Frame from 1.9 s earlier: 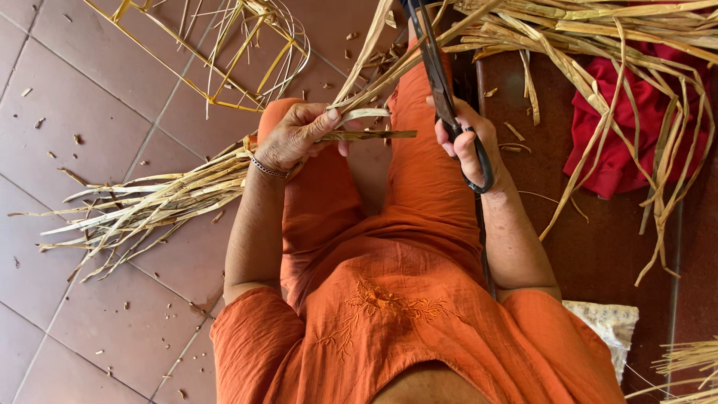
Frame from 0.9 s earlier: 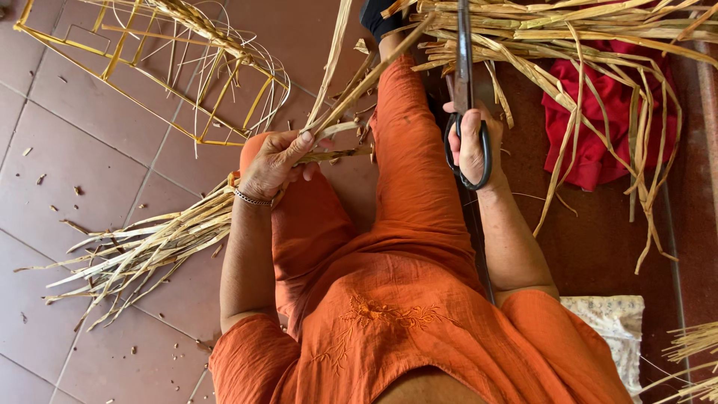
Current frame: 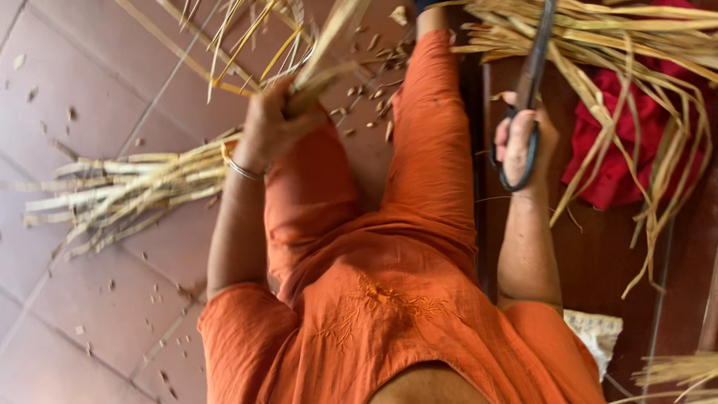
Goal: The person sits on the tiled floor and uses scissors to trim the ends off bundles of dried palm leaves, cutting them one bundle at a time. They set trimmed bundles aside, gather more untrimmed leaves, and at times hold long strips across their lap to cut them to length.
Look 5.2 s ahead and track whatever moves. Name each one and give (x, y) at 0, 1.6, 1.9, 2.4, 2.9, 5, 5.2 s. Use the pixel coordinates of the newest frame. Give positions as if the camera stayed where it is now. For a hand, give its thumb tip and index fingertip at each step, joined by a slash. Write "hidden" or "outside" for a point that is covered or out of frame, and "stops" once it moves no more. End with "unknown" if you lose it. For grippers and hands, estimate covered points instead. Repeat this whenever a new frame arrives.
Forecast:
large black-handled scissors: (525, 101) (569, 133) (569, 142) (567, 148) (568, 161) (509, 202) (509, 202)
small bunch of dried leaf strips: (316, 67) hidden (248, 201) (216, 195) hidden hidden hidden
thick bundle of long dried leaves: (583, 34) (583, 34) (583, 34) (583, 34) (583, 34) (589, 79) (547, 77)
right hand: (529, 114)/(508, 101) (550, 139)/(586, 119) (552, 144)/(587, 122) (555, 149)/(591, 129) (556, 161)/(589, 137) (556, 83)/(561, 80) (528, 106)/(540, 94)

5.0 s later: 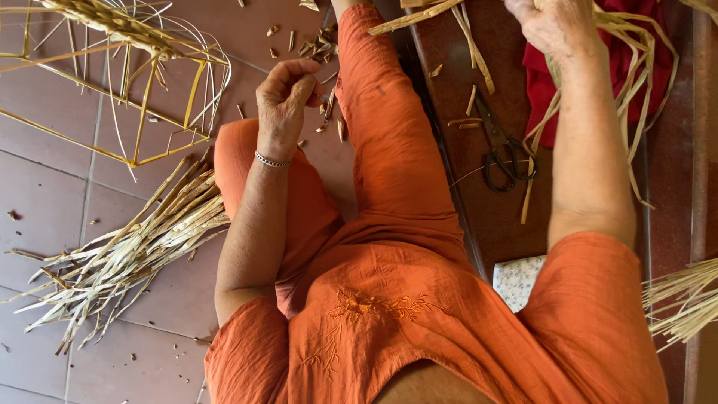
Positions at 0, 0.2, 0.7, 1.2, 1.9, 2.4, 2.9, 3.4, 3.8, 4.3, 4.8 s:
thick bundle of long dried leaves: (550, 9) (505, 19) (413, 65) (387, 80) (382, 101) (396, 97) (390, 93) (401, 87) (398, 94) (396, 85) (400, 82)
left hand: (309, 75)/(315, 67) (318, 76)/(323, 68) (399, 64)/(400, 34) (295, 36)/(311, 32) (380, 94)/(376, 65) (399, 99)/(403, 90) (403, 91)/(403, 83) (402, 102)/(401, 71) (380, 86)/(390, 58) (384, 81)/(393, 69) (398, 87)/(408, 73)
right hand: (514, 8)/(518, 1) (491, 43)/(499, 24) (414, 95)/(411, 57) (487, 135)/(490, 108) (384, 92)/(383, 65) (426, 6)/(407, 3) (371, 55)/outside (391, 42)/outside (399, 49)/(410, 17) (390, 47)/(407, 16) (375, 59)/(382, 21)

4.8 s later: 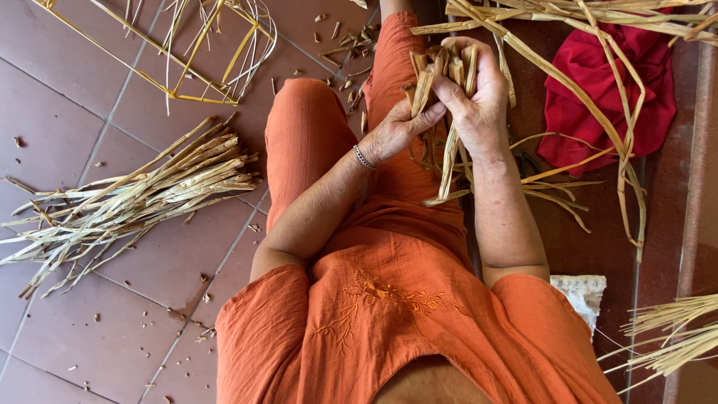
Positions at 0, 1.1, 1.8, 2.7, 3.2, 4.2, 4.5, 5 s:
large black-handled scissors: hidden hidden (532, 195) (547, 198) (516, 102) (438, 85) (421, 96) (432, 94)
thick bundle of long dried leaves: (442, 107) (423, 127) (430, 140) (444, 118) (422, 93) (391, 109) (388, 105) (398, 104)
left hand: (438, 110)/(449, 100) (416, 74)/(420, 84) (428, 91)/(428, 78) (440, 67)/(435, 71) (422, 45)/(413, 40) (384, 65)/(385, 55) (389, 70)/(392, 69) (393, 73)/(405, 56)
right hand: (434, 77)/(447, 46) (502, 124)/(508, 122) (528, 222)/(537, 216) (553, 207)/(560, 180) (539, 145)/(503, 104) (437, 110)/(425, 91) (434, 140)/(422, 91) (432, 128)/(427, 88)

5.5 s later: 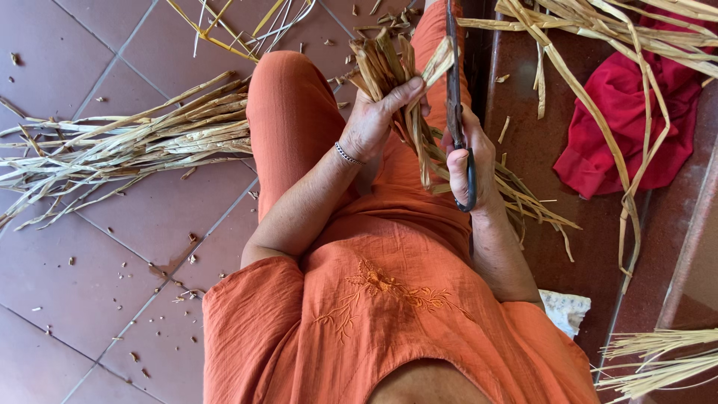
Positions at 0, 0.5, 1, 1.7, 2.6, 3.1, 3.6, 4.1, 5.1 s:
large black-handled scissors: (455, 112) (462, 112) (464, 104) (463, 99) (448, 109) (452, 113) (464, 105) (457, 85) (464, 80)
thick bundle of long dried leaves: (414, 121) (420, 125) (419, 118) (420, 118) (401, 122) (407, 125) (412, 123) (417, 110) (429, 114)
left hand: (417, 83)/(422, 83) (419, 87)/(427, 88) (417, 93)/(419, 74) (412, 110)/(429, 78) (412, 88)/(411, 86) (415, 92)/(410, 91) (416, 89)/(425, 91) (415, 85)/(432, 71) (436, 108)/(442, 103)
right hand: (461, 156)/(451, 102) (461, 140)/(448, 118) (421, 133)/(453, 101) (430, 118)/(460, 84) (462, 149)/(440, 102) (448, 146)/(451, 103) (455, 135)/(452, 109) (416, 118)/(454, 78) (441, 104)/(470, 78)

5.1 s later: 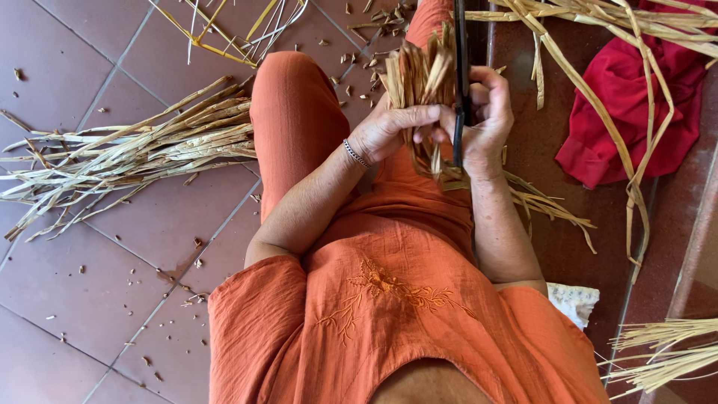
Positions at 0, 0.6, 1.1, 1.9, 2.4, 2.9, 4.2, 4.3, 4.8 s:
large black-handled scissors: (461, 79) (460, 103) (456, 113) (461, 88) (473, 84) (478, 83) (473, 89) (467, 99) (449, 113)
thick bundle of long dried leaves: (426, 114) (419, 121) (418, 123) (416, 112) (428, 112) (434, 117) (421, 122) (415, 120) (412, 120)
left hand: (433, 108)/(439, 102) (429, 94)/(430, 105) (432, 100)/(427, 102) (422, 105)/(410, 62) (422, 100)/(427, 58) (417, 89)/(426, 81) (422, 100)/(426, 79) (420, 93)/(421, 66) (425, 96)/(425, 73)
right hand: (438, 104)/(467, 76) (459, 147)/(466, 89) (450, 155)/(456, 98) (401, 134)/(443, 96) (428, 112)/(456, 87) (439, 124)/(456, 81) (445, 124)/(454, 93) (461, 140)/(455, 100) (445, 149)/(447, 107)

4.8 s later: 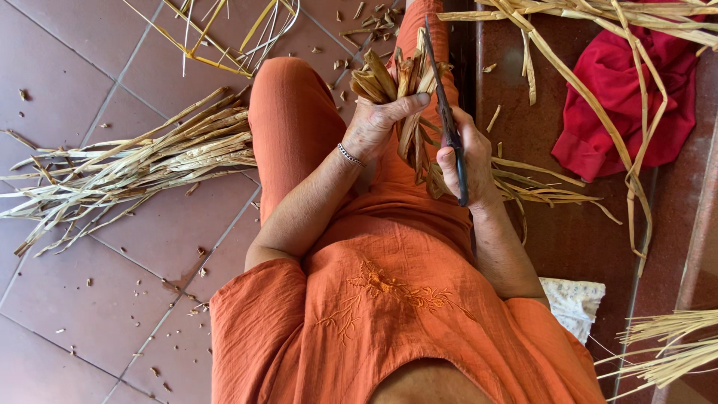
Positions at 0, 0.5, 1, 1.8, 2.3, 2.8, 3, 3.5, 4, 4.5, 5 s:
large black-handled scissors: (447, 114) (442, 117) (441, 118) (436, 122) (491, 90) (497, 83) (499, 85) (467, 107) (451, 123) (528, 78) (541, 68)
thick bundle of long dried leaves: (411, 123) (411, 120) (411, 121) (406, 122) (420, 129) (427, 127) (420, 130) (410, 130) (407, 133) (414, 137) (406, 124)
left hand: (422, 99)/(421, 77) (419, 96)/(417, 76) (419, 95)/(416, 77) (410, 91)/(411, 79) (431, 111)/(427, 83) (434, 117)/(424, 57) (431, 107)/(427, 64) (418, 95)/(418, 89) (417, 95)/(416, 93) (424, 110)/(403, 45) (385, 68)/(400, 64)
right hand: (444, 150)/(444, 109) (454, 151)/(435, 113) (446, 140)/(434, 128) (447, 148)/(433, 139) (428, 114)/(466, 82) (448, 105)/(477, 72) (450, 109)/(479, 73) (479, 142)/(454, 106) (453, 147)/(444, 127) (500, 94)/(528, 78) (526, 88)/(557, 53)

